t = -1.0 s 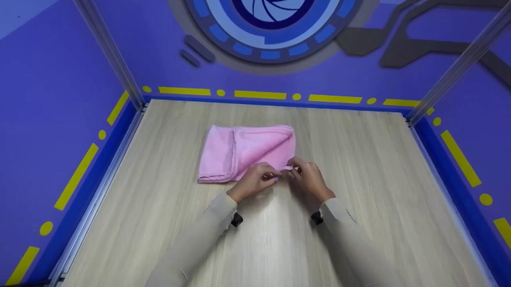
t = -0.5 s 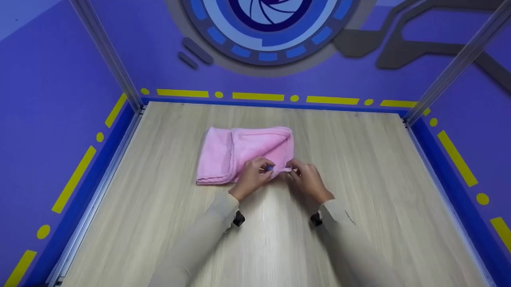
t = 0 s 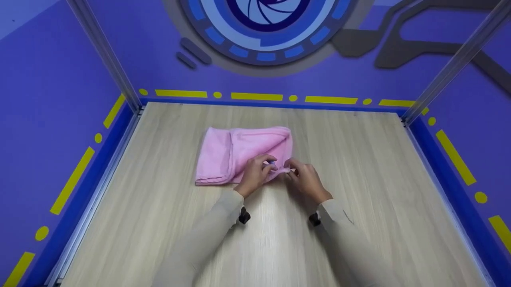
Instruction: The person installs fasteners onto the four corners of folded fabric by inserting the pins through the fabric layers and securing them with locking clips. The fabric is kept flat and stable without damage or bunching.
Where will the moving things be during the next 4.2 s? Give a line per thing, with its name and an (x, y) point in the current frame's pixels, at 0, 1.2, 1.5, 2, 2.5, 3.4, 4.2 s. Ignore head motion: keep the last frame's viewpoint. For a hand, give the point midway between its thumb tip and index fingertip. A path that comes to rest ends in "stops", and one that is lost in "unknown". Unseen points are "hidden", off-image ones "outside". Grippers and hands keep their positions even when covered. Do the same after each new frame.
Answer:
small blue pin fastener: (271, 163) (276, 168) (276, 168) (279, 167) (281, 168) (284, 174) (286, 178)
left hand: (278, 167) (281, 171) (281, 171) (281, 169) (281, 172) (273, 165) (260, 168)
right hand: (288, 172) (289, 171) (288, 172) (287, 172) (288, 169) (292, 180) (296, 182)

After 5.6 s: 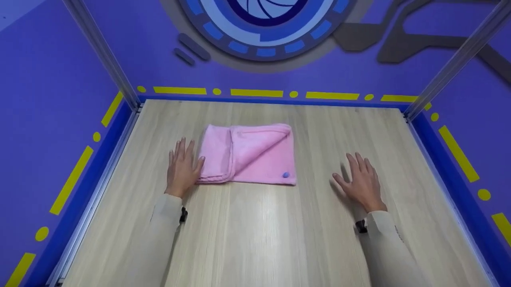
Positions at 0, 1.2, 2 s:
left hand: (201, 153) (243, 132) (276, 147)

